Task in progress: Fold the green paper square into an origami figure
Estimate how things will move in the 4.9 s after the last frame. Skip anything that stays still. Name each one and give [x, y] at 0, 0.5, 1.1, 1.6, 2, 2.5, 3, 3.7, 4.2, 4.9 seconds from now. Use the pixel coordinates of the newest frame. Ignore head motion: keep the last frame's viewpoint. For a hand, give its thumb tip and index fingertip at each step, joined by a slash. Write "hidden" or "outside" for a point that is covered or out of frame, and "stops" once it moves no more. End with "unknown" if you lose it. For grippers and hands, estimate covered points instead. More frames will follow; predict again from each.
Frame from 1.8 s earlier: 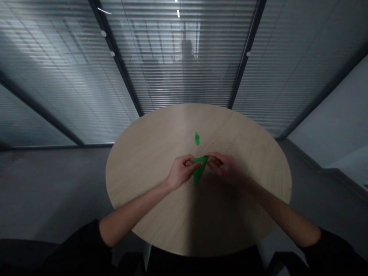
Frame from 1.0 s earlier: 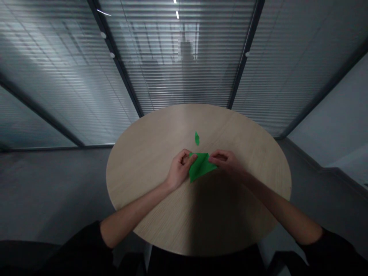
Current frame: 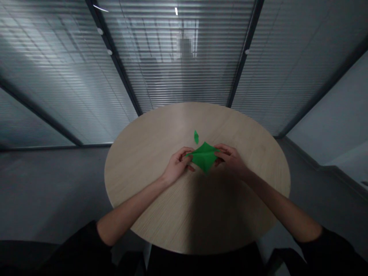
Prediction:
green origami paper square: [205, 157] [201, 161] [204, 151] [206, 153] [203, 166] [197, 175] [197, 167] [199, 153] [197, 152] [194, 153]
left hand: [195, 156]/[195, 153] [192, 155]/[194, 155] [194, 153]/[192, 151] [192, 153]/[193, 150] [191, 156]/[195, 156] [202, 160]/[203, 153] [203, 158]/[197, 151] [203, 160]/[200, 159] [199, 157]/[197, 157] [196, 152]/[190, 157]
right hand: [213, 153]/[211, 151] [208, 160]/[209, 155] [215, 150]/[215, 148] [217, 148]/[216, 147] [217, 153]/[211, 155] [202, 171]/[197, 165] [202, 167]/[205, 163] [204, 160]/[207, 154] [208, 157]/[211, 157] [209, 157]/[211, 157]

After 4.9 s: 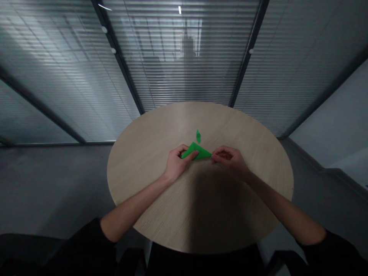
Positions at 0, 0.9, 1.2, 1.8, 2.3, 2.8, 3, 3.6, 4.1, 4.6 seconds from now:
green origami paper square: [197, 152] [198, 154] [203, 158] [204, 162] stops
left hand: [198, 152]/[192, 156] [200, 154]/[194, 153] [207, 161]/[199, 154] [205, 158]/[203, 158] [206, 158]/[203, 156] [206, 158]/[203, 157] [205, 157]/[203, 157] [205, 156]/[203, 151] stops
right hand: [211, 156]/[214, 157] [210, 160]/[211, 152] [207, 160]/[208, 162] [207, 162]/[208, 161] [207, 161]/[208, 164] [207, 161]/[208, 163] [207, 161]/[208, 164] [207, 159]/[209, 163] [207, 159]/[210, 163] [207, 158]/[208, 161]

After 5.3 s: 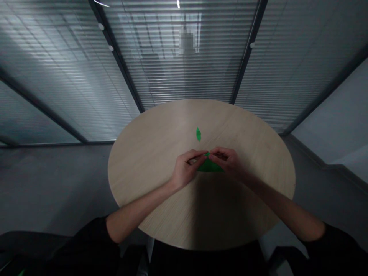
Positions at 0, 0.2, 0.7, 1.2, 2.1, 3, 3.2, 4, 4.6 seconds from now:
green origami paper square: [209, 164] [209, 164] [209, 164] [209, 164] [205, 161] [199, 157] stops
left hand: [206, 157]/[209, 154] [206, 157]/[209, 154] [206, 158]/[209, 155] [207, 157]/[207, 156] [205, 153]/[202, 156] [199, 147]/[195, 151] stops
right hand: [207, 157]/[208, 158] [208, 156]/[208, 158] [209, 155]/[209, 158] [207, 156]/[208, 160] [206, 158]/[208, 162] [207, 159]/[211, 164] [208, 158]/[210, 160] [213, 155]/[218, 158] [212, 155]/[210, 156]

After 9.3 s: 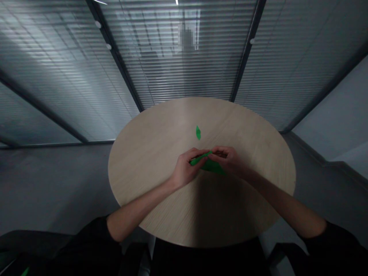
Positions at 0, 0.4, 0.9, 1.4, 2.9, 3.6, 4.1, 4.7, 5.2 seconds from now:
left hand: [207, 158]/[210, 153] [207, 158]/[210, 153] [206, 158]/[211, 153] [207, 158]/[211, 154] [220, 188]/[211, 172] [218, 188]/[203, 171] [222, 185]/[212, 166] [223, 196]/[218, 177] [227, 201]/[222, 180]

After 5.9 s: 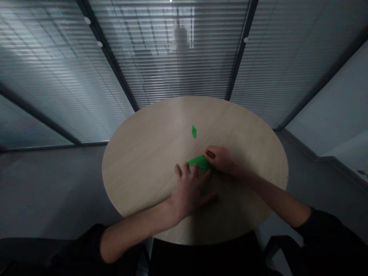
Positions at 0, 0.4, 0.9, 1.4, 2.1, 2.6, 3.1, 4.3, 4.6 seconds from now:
green origami paper square: [202, 163] [202, 163] [203, 163] [201, 163] [201, 163] [202, 164] [202, 164] [205, 157] [206, 156]
left hand: [217, 195]/[210, 172] [218, 193]/[201, 170] [215, 184]/[204, 166] [215, 193]/[206, 176] [219, 194]/[207, 171] [222, 193]/[210, 172] [223, 194]/[215, 173] [200, 159]/[196, 164] [196, 153]/[194, 160]
right hand: [205, 155]/[207, 158] [205, 155]/[207, 158] [205, 156]/[206, 159] [204, 156]/[206, 159] [205, 156]/[207, 160] [204, 156]/[206, 159] [204, 155]/[205, 159] [207, 147]/[208, 151] [208, 146]/[210, 150]

